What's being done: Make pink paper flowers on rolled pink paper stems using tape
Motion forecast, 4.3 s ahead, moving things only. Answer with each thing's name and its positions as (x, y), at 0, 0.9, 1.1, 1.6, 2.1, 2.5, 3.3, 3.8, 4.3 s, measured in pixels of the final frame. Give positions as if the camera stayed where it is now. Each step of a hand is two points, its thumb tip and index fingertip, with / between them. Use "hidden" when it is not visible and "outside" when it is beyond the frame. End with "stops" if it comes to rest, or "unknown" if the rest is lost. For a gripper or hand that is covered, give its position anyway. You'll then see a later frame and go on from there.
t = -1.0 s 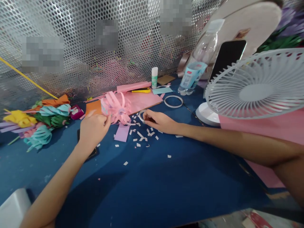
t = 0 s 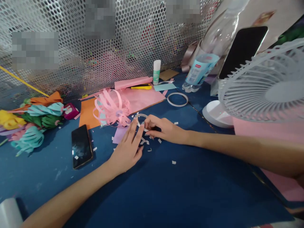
pink paper flower: (113, 108) (113, 108) (113, 108) (113, 108) (113, 108) (113, 108) (113, 108) (121, 108) (119, 91)
thin white tape roll: (142, 122) (140, 123) (141, 126) (141, 129) (148, 116) stops
small piece of white tape: hidden hidden hidden hidden (140, 133) (143, 133) (148, 119) (143, 109) outside
left hand: (140, 144)/(145, 124) (134, 138)/(136, 127) (139, 138)/(136, 140) (142, 142)/(141, 148) (135, 136)/(141, 135) (137, 138)/(143, 137) (99, 119)/(100, 124) (113, 109)/(113, 110) (120, 95)/(118, 95)
right hand: (145, 133)/(147, 128) (146, 130)/(145, 133) (145, 136)/(144, 138) (148, 135)/(146, 140) (148, 121)/(145, 121) (145, 132)/(144, 129) (150, 119)/(147, 119) (143, 113)/(141, 107) outside

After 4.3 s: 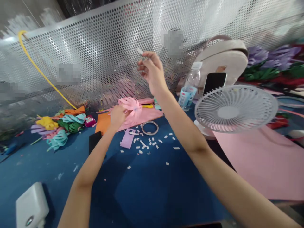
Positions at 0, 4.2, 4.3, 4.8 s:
pink paper flower: (130, 108) (118, 100) stops
small piece of white tape: (140, 51) (118, 94) (117, 94) (116, 93)
left hand: (130, 110)/(129, 111) (119, 96)/(114, 103) (122, 95)/(111, 107) (119, 95)/(111, 105)
right hand: (141, 58)/(142, 57) (115, 86)/(116, 83) (118, 86)/(119, 88) (117, 87)/(117, 90)

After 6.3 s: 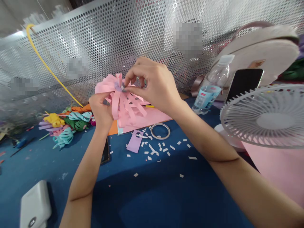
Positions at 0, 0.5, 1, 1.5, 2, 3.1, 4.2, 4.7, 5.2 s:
left hand: (120, 91)/(121, 95) (119, 93)/(121, 91) (120, 92)/(121, 92) (119, 92)/(118, 100) (119, 93)/(119, 98) (122, 93)/(118, 102) stops
right hand: (126, 88)/(127, 86) (127, 88)/(126, 89) (128, 88)/(128, 92) (127, 88)/(128, 89) (127, 87)/(128, 89) (128, 87)/(129, 90) (127, 88)/(129, 90) (126, 88)/(129, 91) (125, 95)/(128, 90)

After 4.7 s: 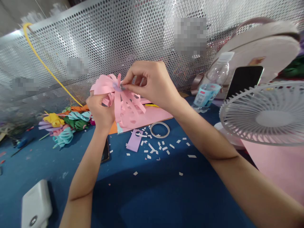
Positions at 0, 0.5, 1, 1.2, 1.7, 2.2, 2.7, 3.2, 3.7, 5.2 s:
right hand: (125, 87)/(127, 90) (123, 94)/(126, 89) (126, 85)/(126, 87) (124, 87)/(126, 89) (122, 85)/(126, 88) (125, 86)/(125, 90) (128, 76)/(129, 82) (132, 78)/(134, 81) (126, 82)/(123, 87) (128, 92)/(121, 82)

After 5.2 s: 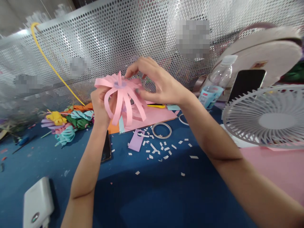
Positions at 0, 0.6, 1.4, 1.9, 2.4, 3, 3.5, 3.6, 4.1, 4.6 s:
pink paper flower: (121, 96) (119, 95) (128, 103) (131, 106) (132, 112) (131, 116) (127, 113) stops
left hand: (123, 87)/(116, 100) (122, 88)/(120, 94) unknown
right hand: (133, 92)/(127, 82) (135, 90)/(126, 82) (146, 69)/(139, 74) (163, 68)/(148, 73) (153, 112)/(151, 112) (157, 134)/(155, 133) stops

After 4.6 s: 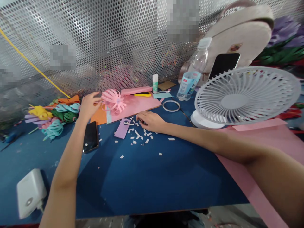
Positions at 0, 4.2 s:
left hand: (100, 102)/(103, 102) (148, 88)/(151, 93)

